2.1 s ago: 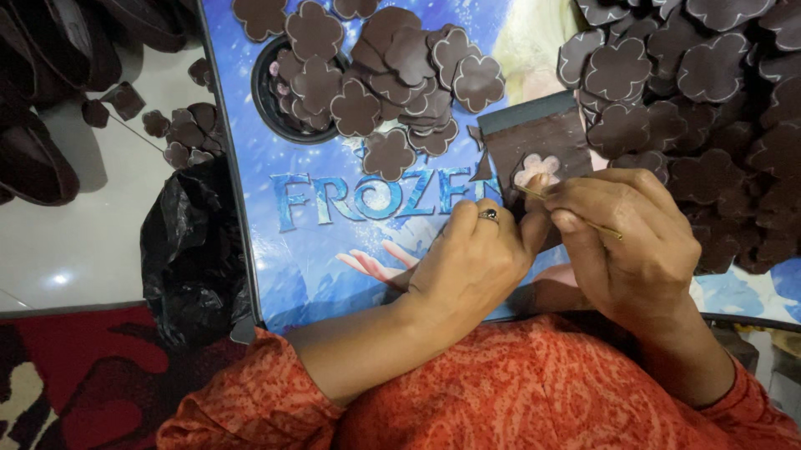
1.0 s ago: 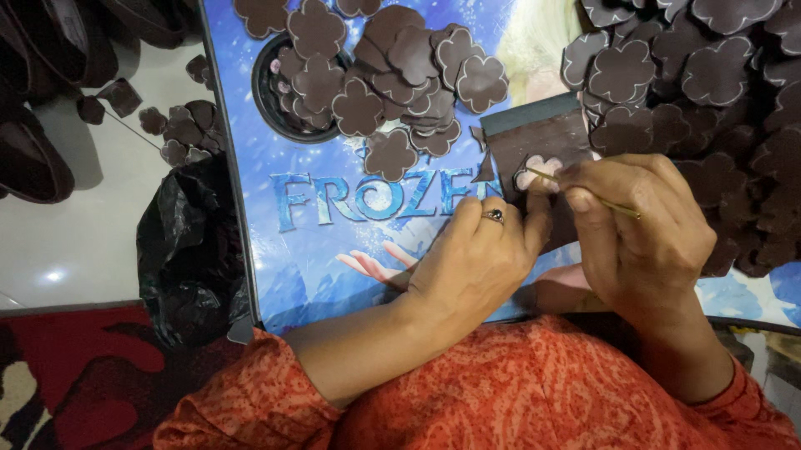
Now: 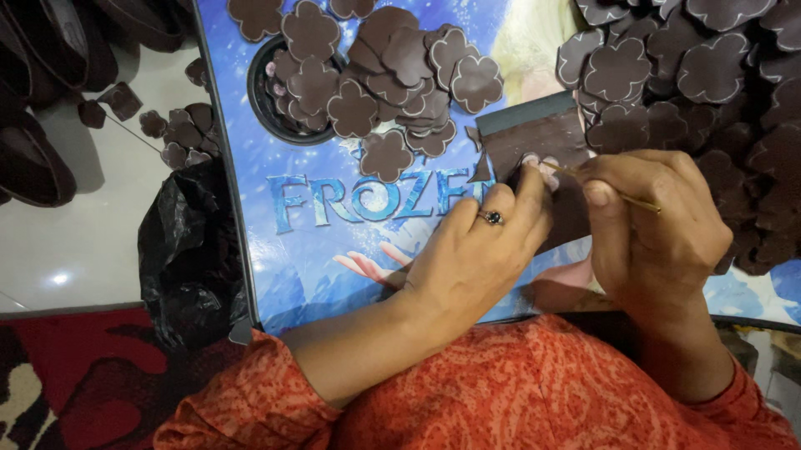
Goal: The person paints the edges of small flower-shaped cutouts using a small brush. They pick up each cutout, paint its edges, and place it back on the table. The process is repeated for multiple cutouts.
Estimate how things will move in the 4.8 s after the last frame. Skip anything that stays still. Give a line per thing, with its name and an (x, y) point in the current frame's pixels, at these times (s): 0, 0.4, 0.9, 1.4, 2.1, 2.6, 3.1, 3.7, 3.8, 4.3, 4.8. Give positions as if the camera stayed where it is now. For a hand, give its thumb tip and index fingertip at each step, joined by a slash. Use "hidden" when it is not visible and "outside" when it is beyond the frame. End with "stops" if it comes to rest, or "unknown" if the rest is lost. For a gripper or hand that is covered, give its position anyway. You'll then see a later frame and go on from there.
thin yellow brush: (605, 188) (622, 185) (617, 204) (620, 224) (595, 229) (590, 233) (596, 243) (609, 233) (609, 232) (609, 234) (587, 237)
small pink flower template: (541, 171) (543, 170) (546, 170) (550, 177) (551, 184) (550, 186) (546, 190) (544, 189) stops
brown flower cutout: (539, 167) (543, 167) (547, 168) (552, 175) (553, 183) (552, 185) (548, 189) (547, 188) stops
left hand: (517, 225)/(535, 181) (520, 222)/(542, 177) (523, 216)/(547, 171) (522, 210)/(547, 176) (525, 196)/(550, 177) (521, 199)/(550, 179) (521, 204)/(545, 185) (533, 202)/(543, 186) (533, 201)/(544, 187) (528, 202)/(542, 184) (527, 197)/(539, 181)
right hand: (593, 166)/(599, 168) (607, 163)/(614, 172) (605, 185)/(615, 189) (604, 204)/(614, 209) (577, 214)/(585, 213) (573, 217)/(581, 217) (581, 226)/(588, 229) (591, 214)/(599, 217) (591, 211)/(599, 214) (594, 214)/(599, 218) (569, 219)/(579, 222)

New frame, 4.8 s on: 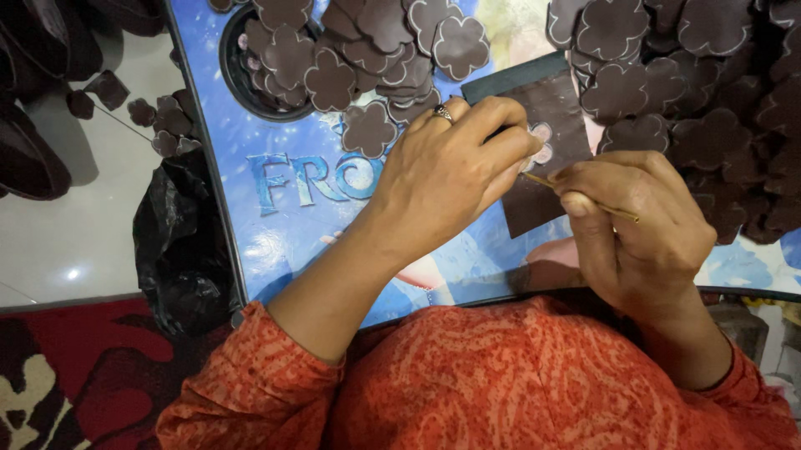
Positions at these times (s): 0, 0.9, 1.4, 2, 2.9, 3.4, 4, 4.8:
thin yellow brush: (581, 196) (609, 179) (590, 150) (571, 122) (597, 137) (611, 146) (597, 166) (632, 132)
small pink flower template: (534, 146) (530, 143) (532, 141) (496, 97) (552, 129) (581, 146) (570, 161) (567, 156)
brown flower cutout: (537, 145) (532, 142) (534, 143) (532, 137) (786, 18) stops
brown flower cutout: (461, 48) (461, 48) (461, 48) (461, 48) (461, 48) (462, 47) (464, 47) (535, 140)
left hand: (519, 160)/(532, 142) (515, 158)/(528, 138) (520, 154)/(537, 112) (494, 102)/(491, 74) (564, 157)/(571, 139) (512, 67)/(515, 24) (470, 60)/(462, 21) (523, 175)/(523, 127)
right hand: (562, 178)/(572, 181) (591, 155)/(601, 161) (679, 153)/(645, 146) (539, 158)/(564, 110) (796, 90)/outside (602, 164)/(595, 136) (590, 173)/(577, 138) (591, 151)/(591, 128)

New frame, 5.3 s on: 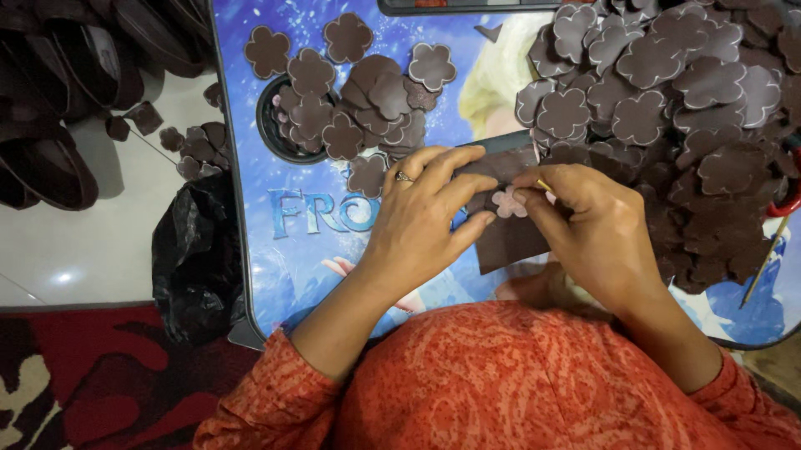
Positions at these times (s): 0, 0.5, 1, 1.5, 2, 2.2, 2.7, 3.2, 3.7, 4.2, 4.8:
thin yellow brush: (544, 186) (522, 197) (527, 200) (538, 223) (538, 222) (537, 221) (560, 224) (546, 244) (529, 239) (521, 222) (517, 224)
left hand: (485, 220)/(487, 184) (478, 220)/(482, 189) (483, 218)/(482, 194) (486, 221)/(485, 197) (484, 223)/(488, 197) (482, 223)/(488, 197) (479, 237)/(500, 206) (484, 251)/(496, 215) (481, 253)/(490, 223) stops
right hand: (524, 197)/(524, 178) (515, 200)/(506, 185) (516, 208)/(512, 182) (521, 226)/(524, 200) (520, 229)/(524, 199) (519, 229)/(523, 199) (532, 226)/(540, 204) (535, 238)/(530, 236) (506, 232)/(502, 228) (507, 216)/(504, 212) (498, 220)/(498, 218)

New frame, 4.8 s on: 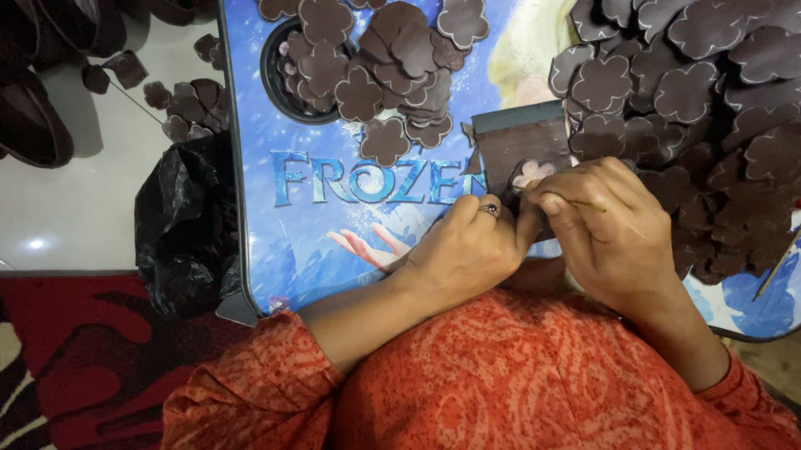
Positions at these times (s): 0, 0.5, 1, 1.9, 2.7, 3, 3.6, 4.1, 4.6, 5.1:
thin yellow brush: (566, 198) (568, 189) (594, 176) (594, 178) (609, 194) (601, 195) (604, 197) (592, 212) (604, 216) (587, 224)
brown flower cutout: (533, 174) (533, 173) (534, 172) (537, 169) (541, 174) (544, 175) (543, 175) (544, 178) stops
left hand: (511, 226)/(522, 194) (511, 226)/(524, 187) (516, 230)/(514, 208) (518, 218)/(524, 194) (516, 207)/(544, 169) (516, 200)/(546, 169) (525, 195)/(547, 170) (524, 195)/(544, 172) stops
right hand: (543, 193)/(543, 190) (558, 186)/(560, 184) (571, 164)/(572, 166) (579, 166)/(576, 168) (592, 178)/(595, 182) (589, 186)/(590, 190) (589, 184)/(587, 189) (576, 204)/(577, 207) (588, 202)/(588, 205) (569, 214)/(569, 214)

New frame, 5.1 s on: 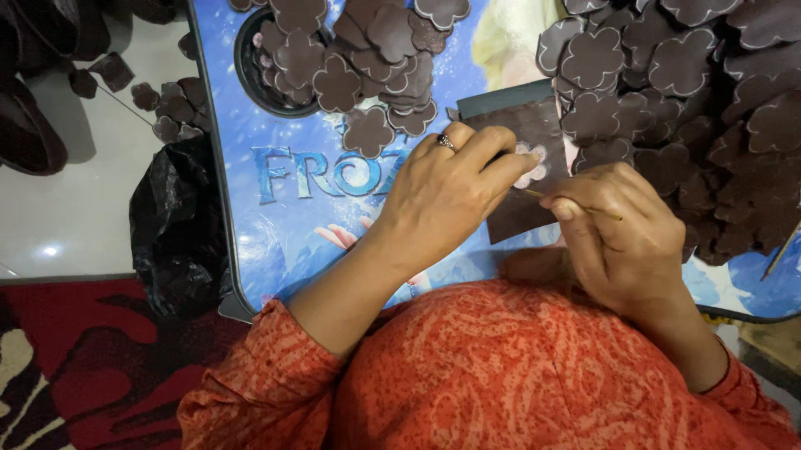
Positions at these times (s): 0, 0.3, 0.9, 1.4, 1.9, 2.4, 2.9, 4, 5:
thin yellow brush: (573, 205) (567, 204) (569, 200) (574, 208) (577, 205) (580, 202) (583, 198) (558, 222) (555, 223)
small pink flower template: (529, 164) (531, 163) (533, 163) (534, 163) (529, 161) (517, 146) (557, 191) hidden hidden
brown flower cutout: (532, 162) (534, 162) (536, 161) (536, 162) (534, 159) (571, 150) (558, 196) (793, 52) (767, 65)
brown flower cutout: (442, 8) (442, 8) (442, 8) (442, 8) (442, 8) (442, 8) (442, 8) (442, 8) (485, 55)
left hand: (512, 176)/(531, 158) (514, 179)/(524, 160) (506, 172)/(519, 158) (507, 175)/(522, 159) (526, 170)/(520, 144) (511, 156)/(511, 140) (544, 200)/(545, 180) (784, 73)/outside (460, 46)/outside
right hand: (555, 195)/(555, 195) (548, 196)/(548, 193) (549, 191)/(551, 189) (564, 202)/(563, 202) (638, 173)/(615, 170) (611, 161)/(623, 161) (557, 206)/(571, 177) (557, 234)/(561, 212) (557, 238)/(561, 217)

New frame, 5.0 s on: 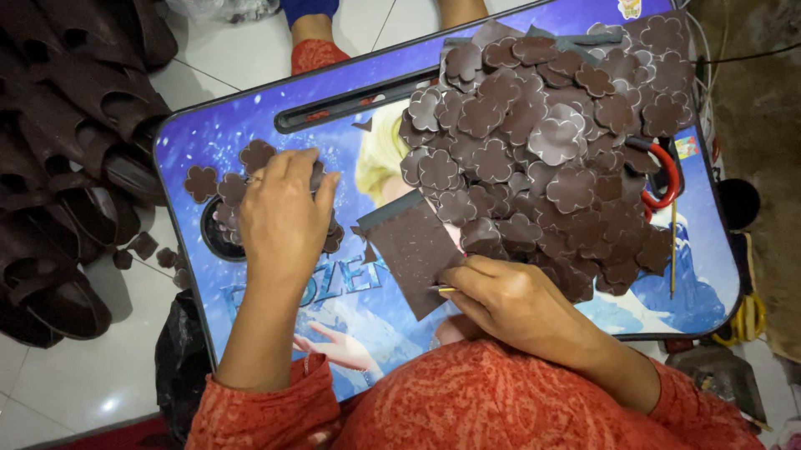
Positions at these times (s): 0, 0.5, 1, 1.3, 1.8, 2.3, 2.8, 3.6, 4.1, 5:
thin yellow brush: (444, 289) (456, 285) (496, 234) (467, 220) (434, 216) (421, 232) (416, 243) (433, 253) stops
small pink flower template: hidden hidden (457, 238) (427, 229) (402, 240) (395, 246) stops
brown flower cutout: (348, 180) (366, 197) (399, 235) (400, 241) (391, 242) (395, 246) (394, 248) (398, 247) stops
left hand: (335, 178)/(312, 153) (352, 186)/(351, 169) (395, 249)/(383, 221) (395, 259)/(382, 233) (376, 260)/(375, 236) (376, 262)/(375, 237) (374, 260)/(373, 240) (388, 258)/(378, 243) stops
right hand: (450, 300)/(447, 282) (462, 293)/(452, 274) (467, 238)/(465, 223) (440, 226)/(434, 209) (415, 234)/(413, 216) (408, 238)/(402, 223) (406, 241)/(397, 226) (418, 250)/(415, 234) stops

